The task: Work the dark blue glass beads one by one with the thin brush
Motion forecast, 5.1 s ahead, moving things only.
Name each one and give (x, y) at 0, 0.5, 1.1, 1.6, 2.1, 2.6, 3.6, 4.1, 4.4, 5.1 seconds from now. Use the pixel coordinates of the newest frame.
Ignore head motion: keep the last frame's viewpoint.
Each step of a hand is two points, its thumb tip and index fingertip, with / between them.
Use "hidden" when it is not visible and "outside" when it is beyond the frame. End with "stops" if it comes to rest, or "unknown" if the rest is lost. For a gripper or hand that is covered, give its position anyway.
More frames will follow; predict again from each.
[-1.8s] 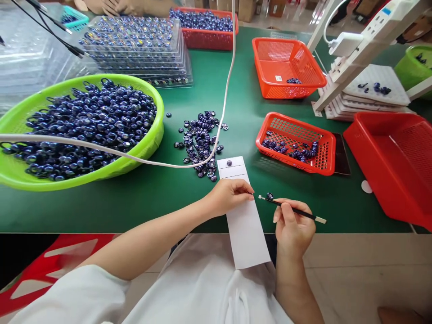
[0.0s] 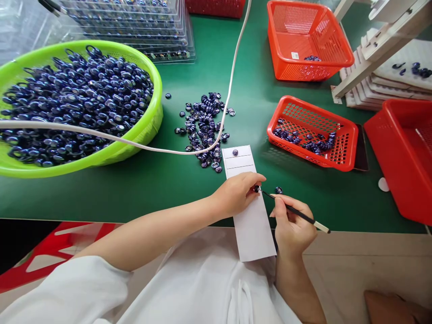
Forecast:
thin black brush-like tool with pale end: (296, 212) (295, 212) (290, 214) (294, 215) (288, 212) (290, 210) (330, 218) (324, 216) (283, 199) (285, 200)
dark blue glass bead: (257, 188) (256, 189) (256, 188) (257, 187) (256, 188) (257, 189) (268, 185) (273, 183) stops
left hand: (256, 193)/(264, 181) (256, 193)/(264, 182) (255, 192)/(262, 182) (253, 190)/(264, 181) (253, 191)/(263, 182) (254, 192)/(264, 184) (278, 192)/(276, 193) (263, 185)/(265, 182) (231, 200)/(242, 198) (233, 202)/(243, 199)
right hand: (278, 200)/(280, 198) (276, 201)/(278, 198) (271, 203)/(273, 199) (274, 204)/(279, 202) (271, 204)/(273, 200) (273, 201)/(275, 198) (318, 204)/(319, 205) (311, 204)/(310, 203) (268, 196)/(268, 197) (269, 196)/(270, 197)

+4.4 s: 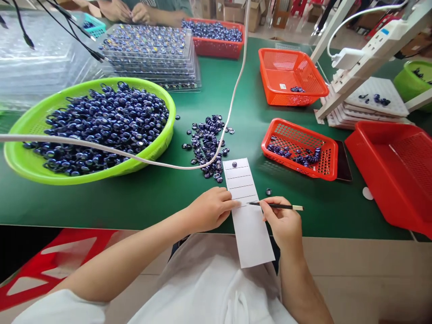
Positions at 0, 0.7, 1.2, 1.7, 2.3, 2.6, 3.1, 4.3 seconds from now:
thin black brush-like tool with pale end: (277, 205) (278, 206) (276, 206) (298, 211) (302, 211) (302, 211) (293, 216) (290, 217)
dark blue glass bead: hidden hidden hidden (237, 197) (251, 194) (256, 193) (255, 194) (255, 197)
left hand: (231, 207)/(241, 205) (232, 210)/(242, 207) (232, 210)/(241, 207) (239, 201)/(244, 195) (258, 198)/(262, 195) (260, 201)/(263, 191) (258, 201)/(262, 195) (257, 201)/(262, 195)
right hand: (263, 203)/(264, 204) (264, 202)/(266, 204) (262, 202)/(265, 204) (286, 204)/(288, 206) (291, 202)/(291, 205) (289, 203)/(291, 205) (276, 208)/(280, 207) (272, 208)/(275, 205)

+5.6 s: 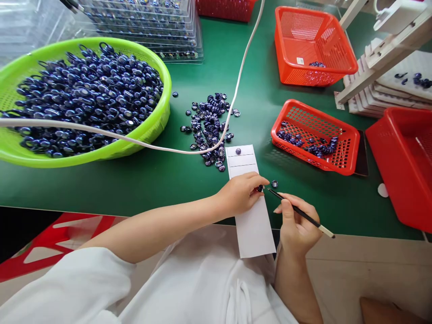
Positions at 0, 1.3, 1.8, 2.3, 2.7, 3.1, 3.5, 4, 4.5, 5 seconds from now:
thin black brush-like tool with pale end: (301, 212) (302, 202) (300, 210) (299, 211) (299, 210) (298, 211) (296, 212) (298, 210) (295, 211) (293, 211)
right hand: (285, 202)/(289, 199) (289, 194)/(290, 196) (285, 199)/(286, 199) (283, 201)/(284, 198) (282, 200)/(283, 198) (281, 200)/(282, 198) (279, 202)/(280, 199) (281, 201)/(284, 196) (278, 201)/(278, 200) (277, 202)/(279, 199)

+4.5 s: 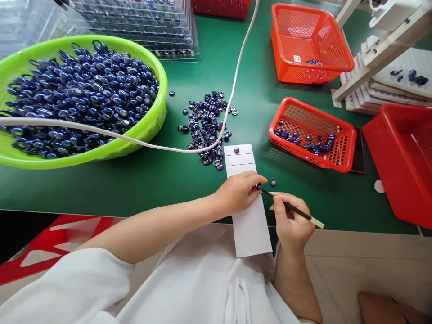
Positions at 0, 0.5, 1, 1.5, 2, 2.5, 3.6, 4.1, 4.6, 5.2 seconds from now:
thin black brush-like tool with pale end: (293, 208) (292, 209) (319, 213) (321, 215) (304, 208) (275, 195) hidden hidden hidden (304, 205)
dark blue glass bead: (273, 182) (273, 182) (273, 182) hidden hidden hidden hidden hidden hidden (255, 180)
left hand: (259, 190)/(266, 183) (259, 191)/(267, 185) (223, 149)/(232, 137) (275, 185)/(269, 187) (237, 188)/(239, 189) (231, 199)/(240, 197) unknown
right hand: (276, 199)/(277, 197) (276, 200)/(278, 197) (307, 202)/(307, 203) (311, 204)/(310, 204) (289, 198)/(286, 197) (261, 191)/(263, 194) unknown

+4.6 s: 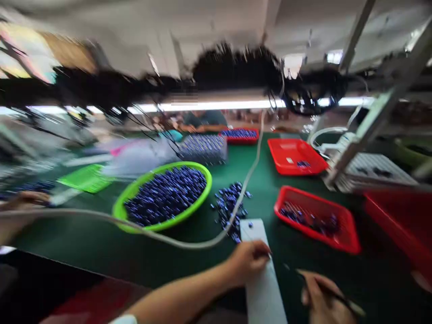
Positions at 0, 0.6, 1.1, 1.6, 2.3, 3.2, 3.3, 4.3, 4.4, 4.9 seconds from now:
thin black brush-like tool with pale end: hidden (319, 291) (292, 283) (290, 282) (308, 287) (311, 285) (311, 287) (317, 292) stops
dark blue glass bead: hidden (268, 256) (257, 248) (252, 269) (268, 270) (276, 266) stops
left hand: (271, 254)/(270, 249) (271, 262)/(270, 261) (259, 256)/(260, 257) (251, 276)/(258, 278) (271, 277)/(272, 278) (283, 276)/(281, 267) (281, 275)/(284, 267) (278, 273)/(280, 264) stops

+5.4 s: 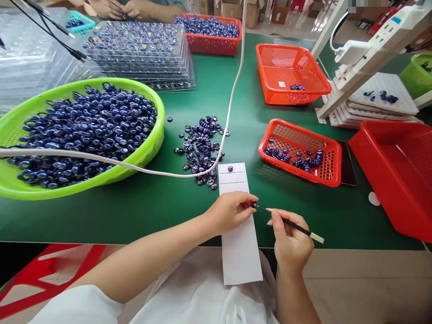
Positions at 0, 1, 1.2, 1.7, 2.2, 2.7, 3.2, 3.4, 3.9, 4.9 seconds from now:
thin black brush-like tool with pale end: (290, 223) (290, 224) (290, 224) (287, 226) (286, 228) (291, 226) (285, 225) (288, 224) (293, 226) (265, 233)
right hand: (276, 214)/(277, 213) (276, 215)/(276, 213) (275, 214)/(276, 214) (272, 217)/(272, 215) (269, 221)/(269, 216) (278, 217)/(279, 214) (271, 216)/(269, 215) (275, 216)/(273, 213) (278, 217)/(279, 213) (253, 239)/(247, 235)

